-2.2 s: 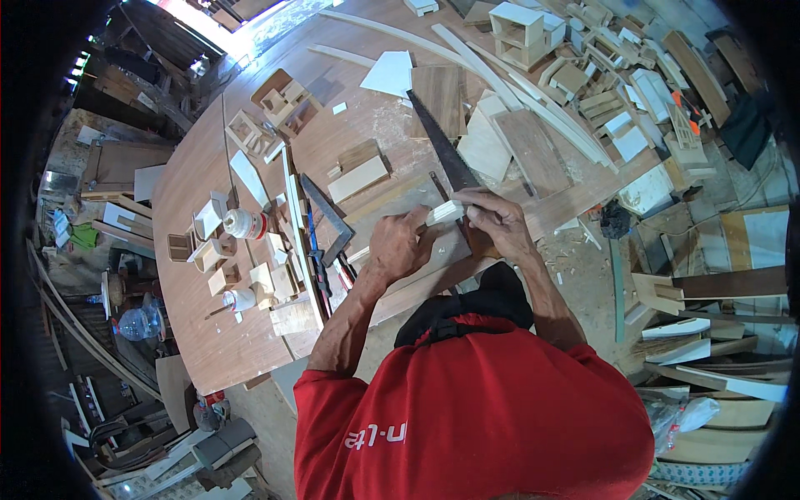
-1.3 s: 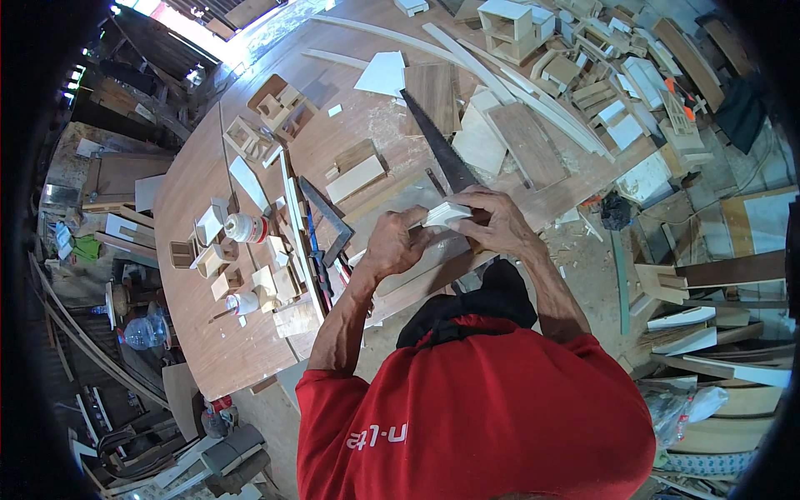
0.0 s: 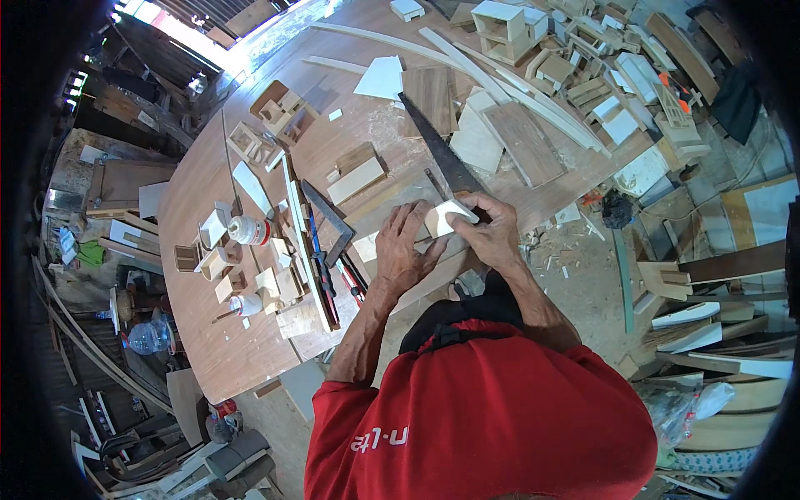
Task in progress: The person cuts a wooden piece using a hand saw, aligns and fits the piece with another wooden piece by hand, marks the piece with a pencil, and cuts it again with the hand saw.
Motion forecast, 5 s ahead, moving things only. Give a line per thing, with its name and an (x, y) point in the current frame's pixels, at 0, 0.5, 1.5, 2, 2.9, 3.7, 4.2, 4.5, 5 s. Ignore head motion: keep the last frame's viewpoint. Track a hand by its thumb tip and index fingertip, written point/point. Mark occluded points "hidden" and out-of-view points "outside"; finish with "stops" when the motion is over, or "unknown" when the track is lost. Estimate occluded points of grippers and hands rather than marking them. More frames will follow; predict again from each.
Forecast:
long pale wooden strip with angled end: (412, 232) (413, 240) (403, 236) (407, 232) (415, 234) (417, 237) (426, 226) (416, 249) (430, 244)
small pale angled wooden piece: (454, 215) (460, 222) (444, 218) (447, 215) (441, 200) (431, 189) (437, 201) (427, 193) (398, 196)
left hand: (443, 238)/(430, 204) (442, 245)/(435, 211) (423, 241)/(416, 212) (425, 237)/(419, 209) (434, 212)/(434, 216) (418, 196)/(430, 202) (429, 213)/(422, 217) (423, 204)/(424, 210) (401, 198)/(404, 205)
right hand: (450, 218)/(453, 207) (459, 225)/(461, 211) (444, 221)/(445, 209) (446, 217)/(447, 207) (443, 210)/(442, 195) (434, 202)/(434, 184) (441, 202)/(437, 200) (427, 192)/(428, 196) (420, 194)/(422, 201)

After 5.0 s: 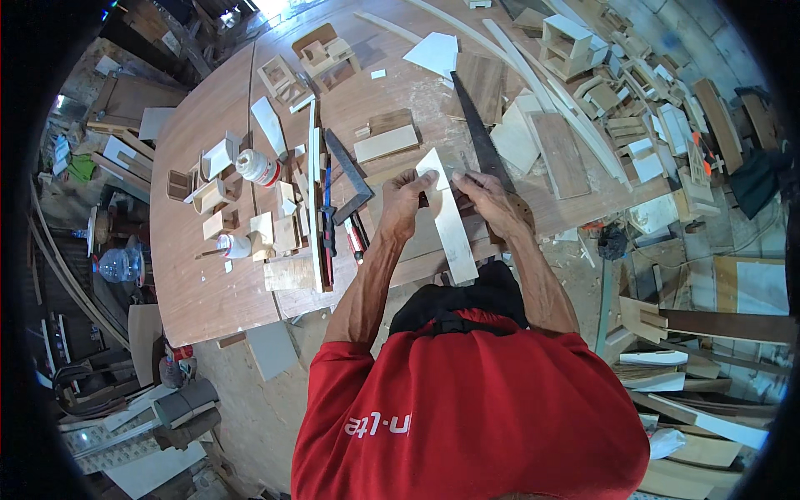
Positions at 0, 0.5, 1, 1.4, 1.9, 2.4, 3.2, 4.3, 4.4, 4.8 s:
long pale wooden strip with angled end: (450, 225) (462, 234) (409, 259) (374, 281) (368, 283) (381, 249) (430, 218) stops
small pale angled wooden piece: (431, 169) (421, 205) (366, 261) (336, 292) (331, 296) (344, 263) (398, 225) stops
dark pencil: (362, 231) (362, 231) (362, 231) (362, 231) (370, 253) (396, 198) (493, 201) (436, 227) (437, 228) (443, 225)
left hand: (434, 171)/(434, 180) (422, 206)/(423, 208) (367, 261)/(368, 258) (338, 290)/(339, 291) (333, 293)/(334, 294) (347, 264)/(346, 260) (401, 226)/(402, 225) stops
right hand: (454, 173)/(450, 181) (439, 210)/(446, 212) (397, 200)/(410, 198) (372, 229)/(375, 221) (367, 234)/(373, 229) (410, 184)/(412, 180) (481, 192)/(479, 187) (427, 228)/(427, 219) (427, 229)/(427, 221) (433, 228)/(434, 224)

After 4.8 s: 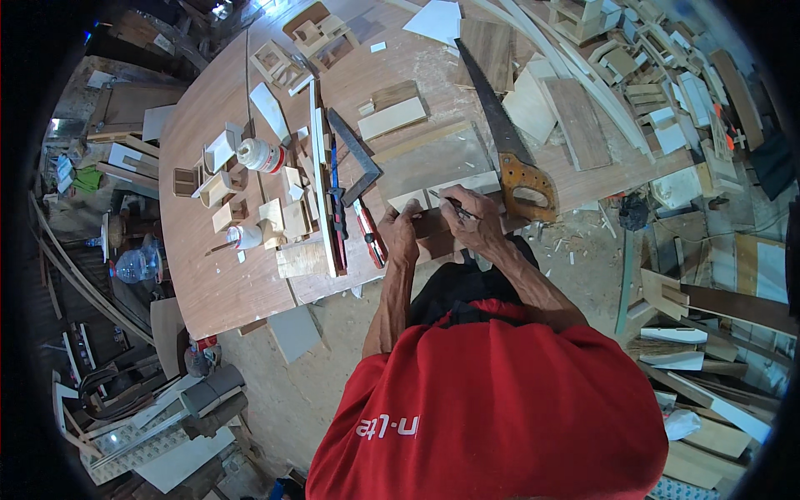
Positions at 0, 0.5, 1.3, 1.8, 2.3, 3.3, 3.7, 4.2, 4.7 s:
long pale wooden strip with angled end: (445, 191) (446, 191) (446, 191) (435, 193) (431, 186) (446, 176) (390, 200) (385, 217) (429, 204)
small pale angled wooden piece: (409, 201) (409, 200) (409, 200) (400, 195) (392, 175) (397, 131) stops
dark pencil: (455, 206) (451, 207) (453, 222) (454, 193) (453, 185) (463, 177) (443, 161) (397, 168) (403, 169)
left hand: (413, 203)/(411, 199) (413, 202)/(412, 199) (413, 201)/(413, 199) (404, 195)/(402, 194) (405, 188)/(377, 176) (437, 175)/(435, 170) (387, 196)/(386, 185) (395, 217)/(380, 210) (441, 210)/(432, 191)
right hand: (447, 205)/(448, 200) (441, 207)/(440, 197) (447, 218)/(445, 212) (454, 205)/(444, 184) (449, 202)/(444, 181) (453, 196)/(458, 172) (437, 168)/(447, 167) (412, 178)/(423, 166) (525, 225)/(524, 202)

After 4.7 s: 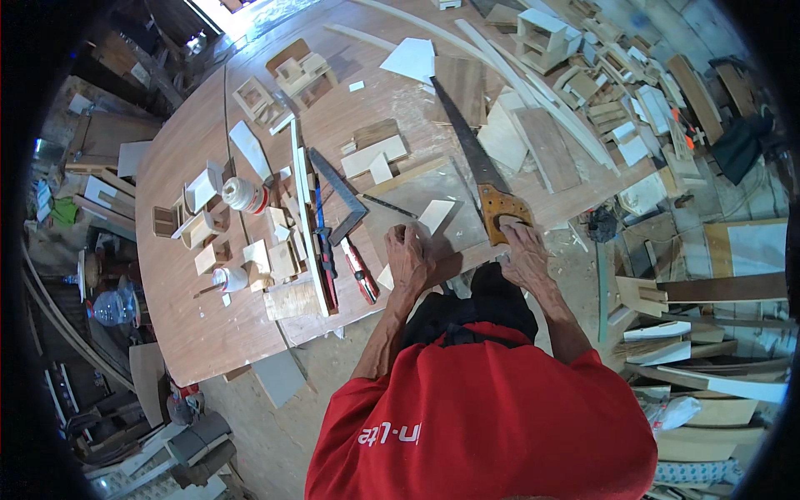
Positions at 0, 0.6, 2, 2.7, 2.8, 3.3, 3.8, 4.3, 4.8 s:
hand saw with wooden handle: (482, 169) (485, 166) (515, 268) (516, 265) (519, 267) (519, 273) (519, 276) stops
long pale wooden strip with angled end: (415, 239) (423, 238) (454, 214) stops
left hand: (426, 244)/(417, 226) (435, 246)/(425, 220) (462, 224)/(459, 198) (458, 200)/(452, 194) stops
right hand: (507, 251)/(504, 229) (506, 235)/(514, 226) (539, 330)/(546, 308) (538, 327)/(546, 308) (538, 329)/(547, 310) (537, 338)/(546, 319) stops

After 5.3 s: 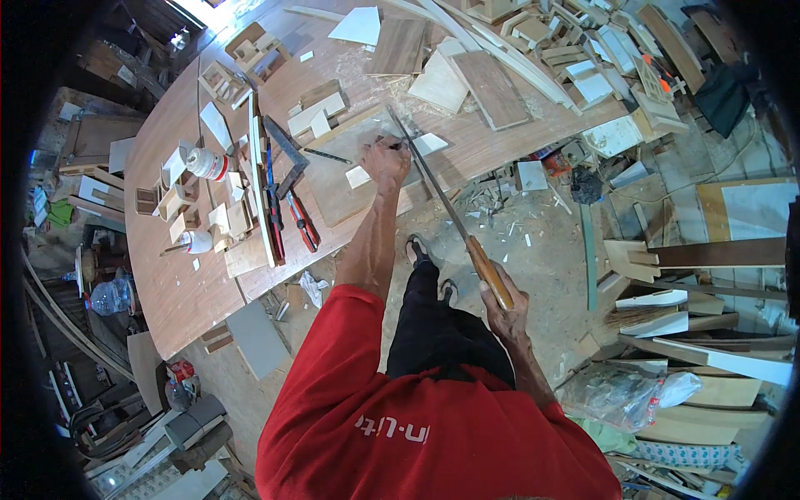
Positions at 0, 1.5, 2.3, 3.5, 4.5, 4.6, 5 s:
left hand: (403, 145)/(398, 142) (404, 150)/(402, 142) (414, 159)/(405, 141) stops
right hand: (482, 288)/(492, 266) (484, 279)/(491, 258) (481, 274)/(487, 250) (487, 287)/(497, 263) stops

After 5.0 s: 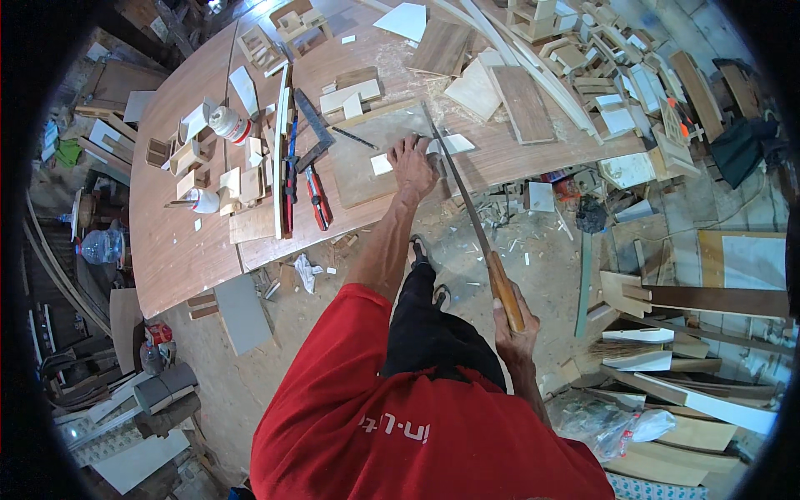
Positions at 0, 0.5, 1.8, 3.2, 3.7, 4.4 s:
right hand: (496, 298)/(507, 275) (496, 294)/(506, 272) (496, 312)/(505, 287) (488, 295)/(495, 275) (490, 308)/(497, 287) (485, 283)/(493, 263)

